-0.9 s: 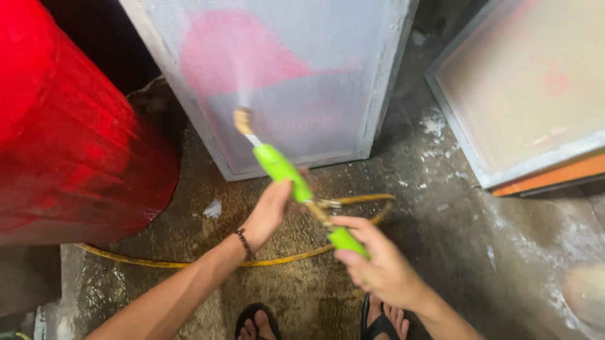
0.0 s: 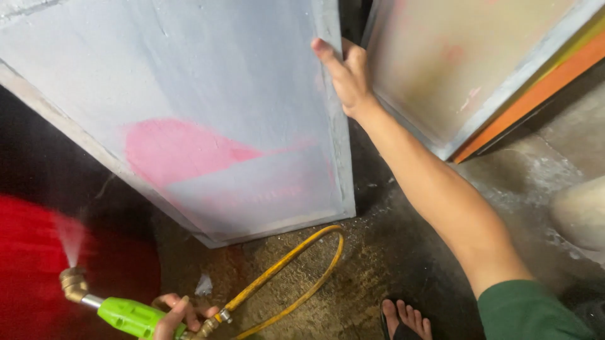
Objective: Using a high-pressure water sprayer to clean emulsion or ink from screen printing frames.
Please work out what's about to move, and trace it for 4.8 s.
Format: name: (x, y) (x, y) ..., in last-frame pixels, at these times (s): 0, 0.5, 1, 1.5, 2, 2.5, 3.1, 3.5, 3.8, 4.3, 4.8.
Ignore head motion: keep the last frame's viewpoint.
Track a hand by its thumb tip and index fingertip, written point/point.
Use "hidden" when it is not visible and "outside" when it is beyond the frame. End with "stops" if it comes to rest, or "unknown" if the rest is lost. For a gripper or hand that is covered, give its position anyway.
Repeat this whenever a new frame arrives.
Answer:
green and brass spray wand: (142, 321) (165, 301) (184, 283) (198, 263) (286, 127) (308, 218) (283, 235) (276, 222) (277, 211) (271, 215) (265, 218)
pink-stained screen printing frame: (199, 99) (485, 72) (478, 58) (457, 59) (384, 111) stops
yellow hose: (307, 295) (307, 295) (307, 295) (307, 295) (307, 295) (307, 295) (290, 303) stops
left hand: (185, 304)/(180, 313) (190, 282)/(188, 288) (209, 262)/(211, 280) (222, 241)/(226, 254) (302, 115)/(297, 133) (274, 287)/(262, 291) (259, 315)/(256, 314) (260, 325)/(256, 314) (264, 326)/(254, 327) (260, 329)/(253, 332) (265, 330)/(255, 331)
right hand: (315, 41)/(327, 57) (395, 297)/(406, 283) (394, 316)/(401, 299) (531, 108)/(541, 94) (351, 225)/(347, 164) (365, 258)/(348, 226) (338, 269)/(321, 238) (332, 269)/(315, 235) (328, 257)/(314, 226) (325, 258)/(311, 228) (320, 259)/(305, 230)

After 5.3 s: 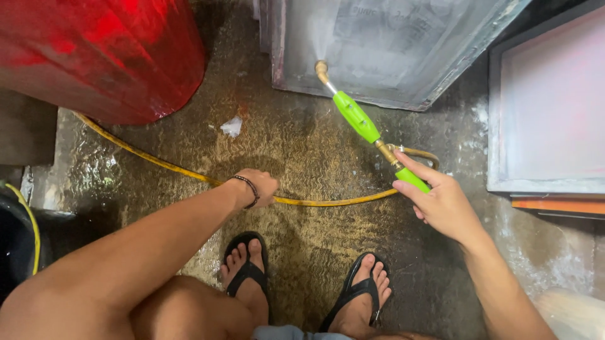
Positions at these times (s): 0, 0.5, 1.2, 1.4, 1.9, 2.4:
green and brass spray wand: (364, 125) (371, 132) (386, 141) (394, 139) (391, 139) (374, 152)
right hand: (402, 185)/(400, 155) (407, 190)/(403, 160) (417, 198)/(416, 169) (422, 199)/(421, 168) (417, 201)/(416, 170) (407, 205)/(403, 174)

